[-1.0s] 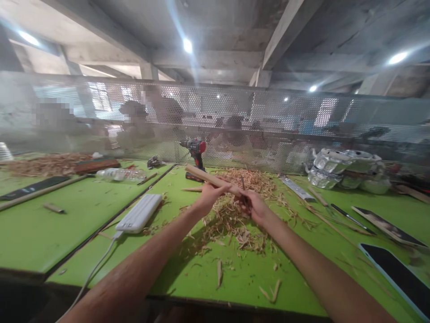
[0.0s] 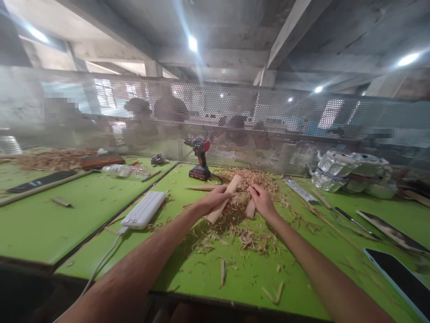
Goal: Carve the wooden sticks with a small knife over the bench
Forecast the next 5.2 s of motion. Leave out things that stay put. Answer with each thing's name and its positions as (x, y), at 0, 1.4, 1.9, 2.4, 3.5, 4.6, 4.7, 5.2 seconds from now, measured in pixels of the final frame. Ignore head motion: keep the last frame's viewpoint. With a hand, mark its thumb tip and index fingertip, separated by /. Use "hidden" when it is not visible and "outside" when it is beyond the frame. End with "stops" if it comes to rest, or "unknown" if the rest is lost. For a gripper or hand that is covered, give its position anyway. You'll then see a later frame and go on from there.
small carving knife: (249, 188) (264, 185) (246, 192) (252, 188) (245, 192) (248, 192) (264, 186) (254, 188)
left hand: (238, 195)/(232, 194) (240, 196)/(236, 193) (241, 196)/(236, 195) (242, 203)/(240, 193) (239, 204)/(237, 193) (240, 208)/(238, 194) (244, 212)/(242, 199) (239, 203)/(237, 194)
right hand: (246, 186)/(246, 192) (258, 184)/(255, 183) (243, 191)/(239, 192) (250, 189)/(247, 188) (244, 193)/(241, 192) (248, 190)/(247, 190) (259, 185)/(258, 186) (249, 188)/(247, 188)

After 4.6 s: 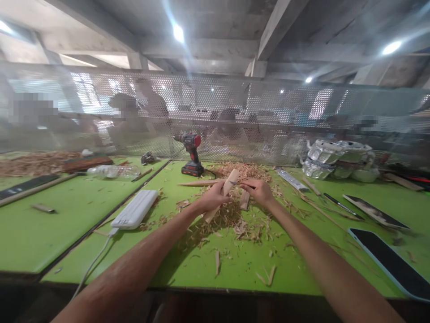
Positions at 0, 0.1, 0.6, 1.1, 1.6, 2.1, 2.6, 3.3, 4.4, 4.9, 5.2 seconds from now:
long pale wooden stick: (222, 196) (223, 198) (221, 196) (223, 194) (223, 195) (224, 197) (233, 204) (224, 197) stops
small carving knife: (242, 184) (257, 178) (247, 180) (240, 183) (241, 183) (241, 183) (279, 174) (240, 181) (261, 176) (242, 181) (242, 181)
left hand: (234, 200)/(232, 187) (238, 204)/(235, 192) (233, 196)/(230, 187) (237, 196)/(232, 188) (239, 199)/(234, 190) (239, 201)/(233, 193) (249, 209)/(242, 199) (239, 195)/(234, 188) stops
right hand: (242, 183)/(240, 182) (252, 177)/(251, 178) (243, 180)/(241, 181) (238, 183)/(235, 183) (238, 183)/(238, 184) (239, 183)/(239, 183) (269, 170)/(267, 173) (238, 181)/(236, 183) (253, 174)/(250, 175) (242, 180)/(239, 180) (242, 181)/(239, 181)

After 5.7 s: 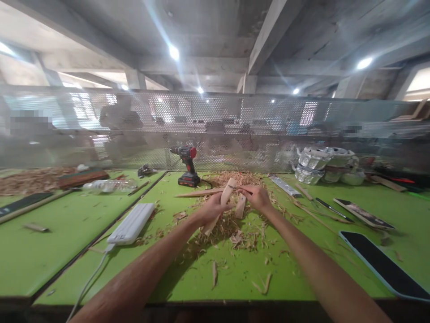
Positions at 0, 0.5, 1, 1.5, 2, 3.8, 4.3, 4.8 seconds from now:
long pale wooden stick: (220, 205) (221, 206) (221, 202) (202, 211) (211, 226) (199, 224) (208, 206) (215, 205)
small carving knife: (240, 188) (241, 190) (240, 187) (238, 184) (225, 198) hidden (216, 188) (229, 191)
left hand: (235, 206)/(229, 203) (236, 206)/(232, 200) (238, 203)/(231, 200) (218, 210)/(215, 204) (223, 223)/(219, 217) (214, 217)/(209, 213) (220, 201)/(217, 195) (231, 200)/(227, 190)
right hand: (239, 189)/(237, 189) (239, 190)/(238, 188) (238, 189)/(237, 187) (234, 186)/(235, 191) (232, 195)/(229, 197) unknown

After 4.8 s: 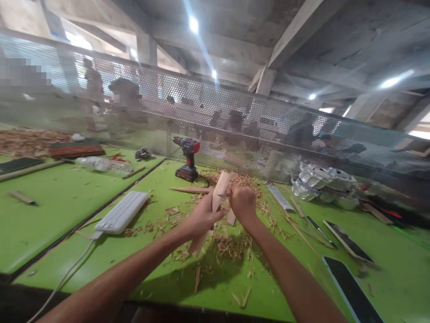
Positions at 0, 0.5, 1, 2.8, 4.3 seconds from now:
long pale wooden stick: (210, 212) (205, 219) (203, 251) (175, 284) (214, 198)
small carving knife: (226, 196) (217, 196) (233, 194) (231, 205) hidden
left hand: (227, 210)/(225, 198) (224, 214)/(213, 212) (226, 248)/(215, 242) (208, 278)/(194, 273) (225, 200)/(222, 195)
right hand: (231, 189)/(230, 193) (226, 189)/(225, 191) (239, 195)/(237, 196) (235, 209)/(232, 212) unknown

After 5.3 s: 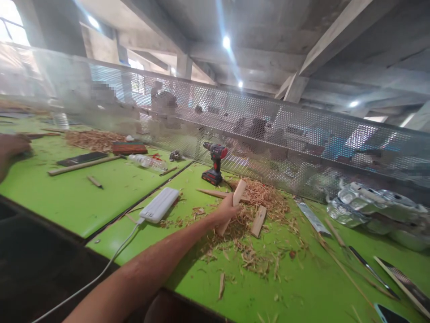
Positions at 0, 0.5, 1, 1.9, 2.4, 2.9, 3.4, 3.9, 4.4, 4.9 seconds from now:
small carving knife: hidden hidden hidden (258, 212) (270, 208) (278, 205) hidden hidden hidden hidden
short flat wooden piece: (259, 221) (259, 221) (259, 220) (259, 220) (267, 212) (272, 208) (274, 212) (270, 216) (266, 215) (270, 214)

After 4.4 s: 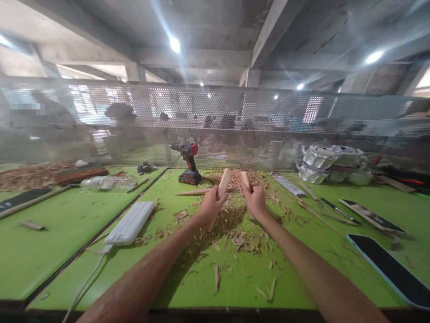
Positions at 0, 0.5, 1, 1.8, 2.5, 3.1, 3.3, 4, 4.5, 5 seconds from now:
long pale wooden stick: (218, 198) (218, 199) (215, 196) (211, 193) (211, 193) (213, 193) (216, 190) (209, 190) (201, 183) (202, 184)
short flat wooden piece: (247, 193) (251, 191) (250, 189) (241, 200) (241, 196) (239, 195) (240, 196) (236, 196) (243, 188) (246, 190)
left hand: (228, 194)/(221, 196) (228, 195)/(221, 197) (227, 186)/(218, 185) (223, 181)/(216, 184) (224, 181)/(217, 184) (226, 185)/(220, 188) (227, 188)/(221, 192) (221, 180)/(215, 185) (214, 172)/(207, 180) (214, 174)/(206, 182)
right hand: (242, 183)/(246, 195) (245, 183)/(247, 184) (245, 181)/(248, 179) (236, 189)/(240, 188) (241, 188)/(241, 179) (237, 187)/(239, 180) (235, 188)/(238, 186) (233, 190)/(239, 196) (240, 187)/(242, 190) (243, 184)/(245, 186)

